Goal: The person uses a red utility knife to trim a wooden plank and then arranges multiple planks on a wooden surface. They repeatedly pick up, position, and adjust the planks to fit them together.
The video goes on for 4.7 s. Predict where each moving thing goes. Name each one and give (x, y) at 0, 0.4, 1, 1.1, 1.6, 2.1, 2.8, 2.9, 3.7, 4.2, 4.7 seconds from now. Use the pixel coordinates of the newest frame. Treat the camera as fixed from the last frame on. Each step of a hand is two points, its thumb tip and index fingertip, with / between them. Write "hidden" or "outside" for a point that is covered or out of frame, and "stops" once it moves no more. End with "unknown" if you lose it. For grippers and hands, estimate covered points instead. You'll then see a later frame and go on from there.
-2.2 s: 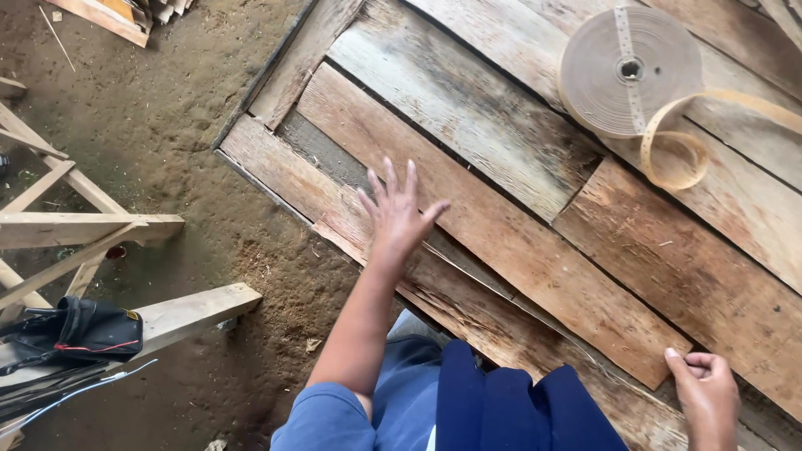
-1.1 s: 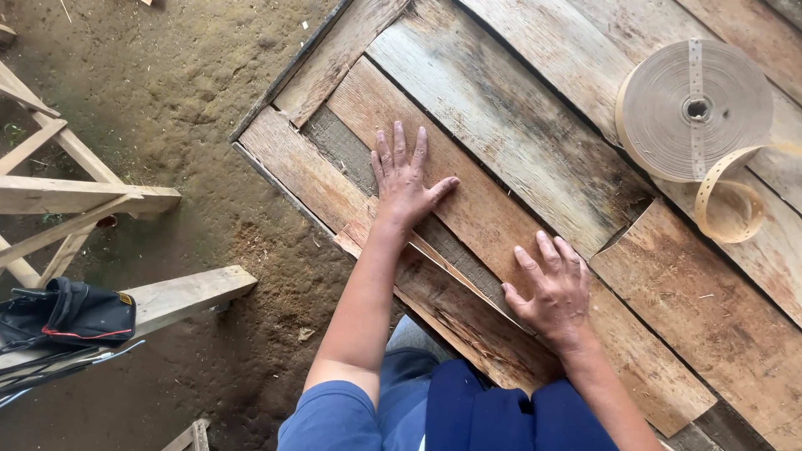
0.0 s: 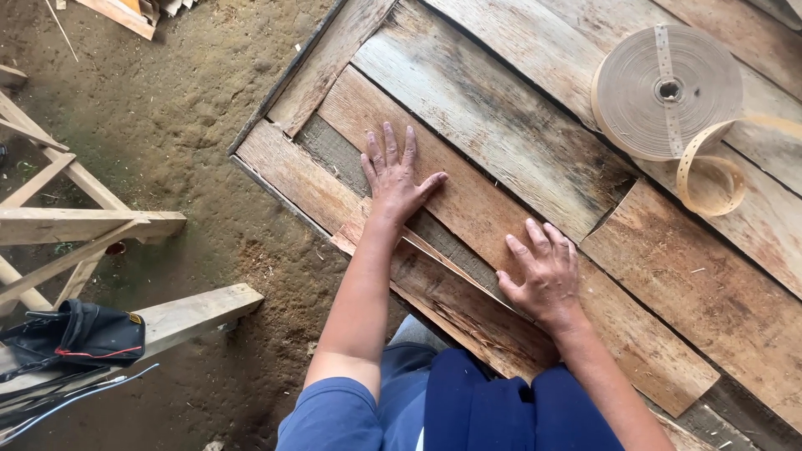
wide tan veneer plank: (514, 241) (505, 229) (540, 267) (525, 296) (491, 334) (527, 319) (555, 253) (583, 254) (606, 205) (734, 79) outside
bunch of brown veneer strips: (482, 323) (482, 323) (482, 323) (482, 323) (522, 316) (553, 352) (599, 281) (619, 292) (623, 221) (746, 74) outside
left hand: (450, 179)/(412, 130) (447, 175)/(411, 125) (439, 230)/(436, 206) (448, 249)/(452, 227) (496, 359)/(518, 304) (532, 360)/(543, 350) outside/(731, 436) outside/(760, 430) outside outside outside
right hand: (502, 273)/(510, 240) (502, 269)/(512, 226) (557, 281)/(559, 239) (563, 330)/(568, 281) (543, 376)/(559, 338) (638, 420)/(628, 398) (764, 446)/(777, 409) outside outside outside outside

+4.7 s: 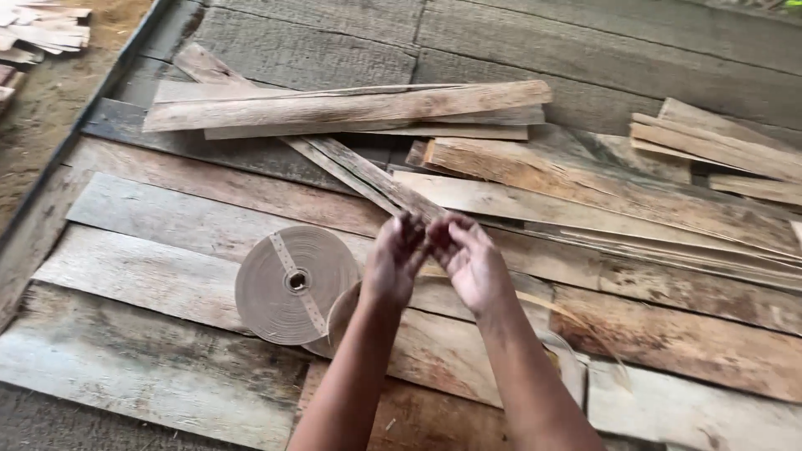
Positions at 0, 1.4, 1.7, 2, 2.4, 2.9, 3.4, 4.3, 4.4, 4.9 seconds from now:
left hand: (398, 218)/(410, 209) outside outside outside outside outside outside stops
right hand: (453, 225)/(450, 218) outside outside outside outside outside outside outside outside outside

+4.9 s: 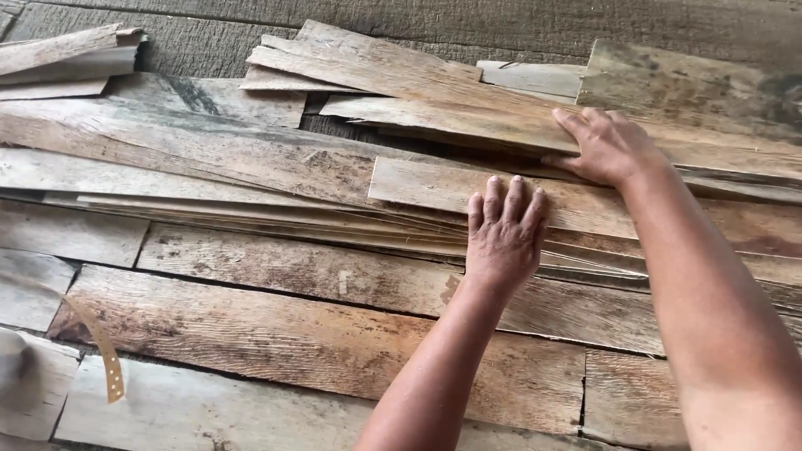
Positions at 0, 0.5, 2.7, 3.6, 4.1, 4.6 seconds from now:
narrow reddish veneer plank: hidden (606, 161) (703, 150) outside outside outside
long rough-grained veneer plank: (570, 123) (569, 109) hidden hidden outside outside
left hand: (545, 226)/(541, 194) (547, 226)/(545, 195) (405, 431)/(426, 403) (498, 230)/(500, 174) outside outside
right hand: (553, 167)/(558, 116) (619, 132)/(575, 103) (652, 140)/(638, 119) outside/(482, 401) outside outside

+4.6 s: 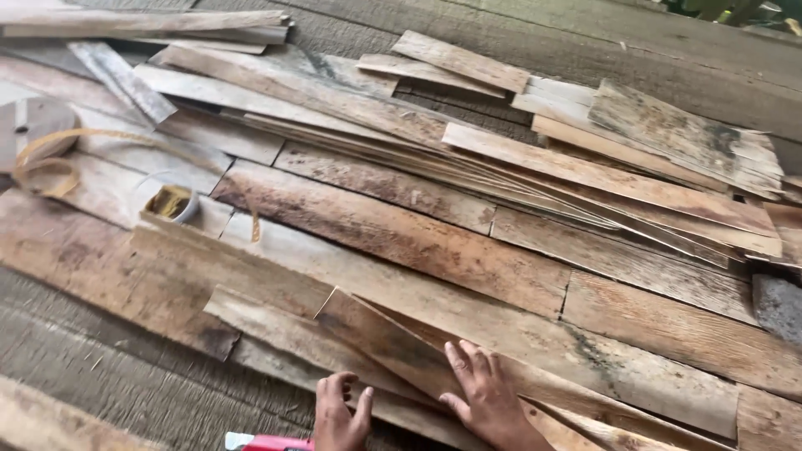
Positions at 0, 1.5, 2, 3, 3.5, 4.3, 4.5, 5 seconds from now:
narrow reddish veneer plank: (501, 382) outside outside outside (236, 413) (101, 426) (64, 405) outside
pale split veneer strip: (376, 382) (376, 382) (321, 437) (249, 418) (192, 359) (430, 332) stops
long rough-grained veneer plank: (401, 332) (401, 332) (402, 348) (286, 389) (422, 285) stops
light beige veneer plank: hidden (456, 436) (473, 392) (291, 364) (291, 364) (291, 364) (291, 364) hidden
left hand: (369, 391)/(356, 379) (352, 441)/(350, 417) outside/(313, 445) (232, 436)/(240, 424) (126, 378)/(167, 379) (51, 403)/(62, 392) outside/(6, 379) outside
right hand: (441, 397)/(449, 344) outside/(399, 430) (473, 375)/(478, 335) (373, 412)/(376, 374) outside/(283, 401) outside/(161, 437) outside/(187, 441) outside/(24, 307)

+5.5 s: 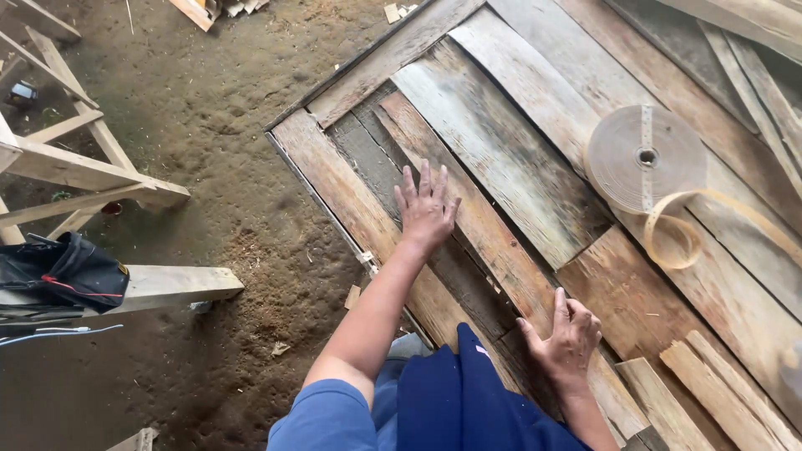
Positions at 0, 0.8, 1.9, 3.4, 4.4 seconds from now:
narrow reddish veneer plank: (501, 251) (488, 231) (495, 252) (496, 228) (498, 241)
left hand: (459, 200)/(442, 166) (439, 173)/(422, 145) (442, 171)/(429, 143) (444, 172)/(431, 144) (459, 180)/(438, 146)
right hand: (521, 322)/(563, 291) (511, 313)/(552, 278) (610, 354)/(623, 338) (572, 366)/(591, 344) (609, 374)/(632, 353)

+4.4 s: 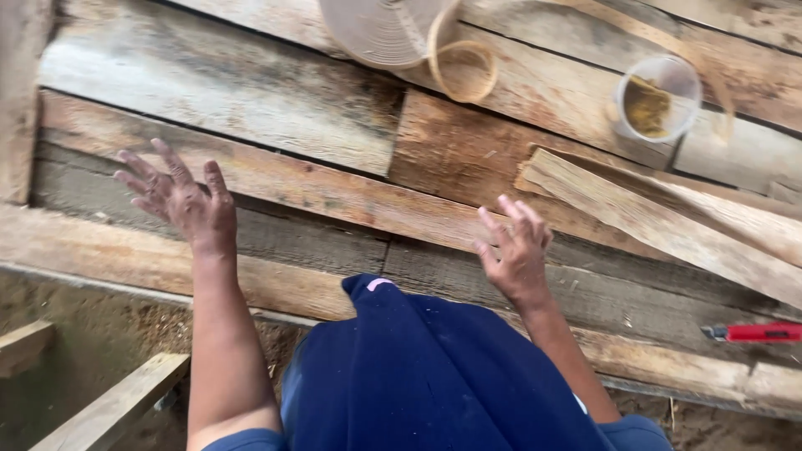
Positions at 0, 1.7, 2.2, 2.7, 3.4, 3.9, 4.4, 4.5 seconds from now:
pale split veneer strip: (683, 232) hidden (476, 198) (493, 208) (512, 243) (462, 183) stops
long rough-grained veneer plank: (733, 223) (733, 223) (733, 223) (767, 237) (576, 242) (417, 304) (329, 255) (330, 253)
left hand: (212, 162)/(158, 140) (599, 311)/(634, 327) (575, 325)/(560, 268) (521, 234)/(517, 242) (459, 235)/(462, 230) (292, 268)/(241, 270) (216, 228)/(175, 209) (208, 222)/(167, 204)

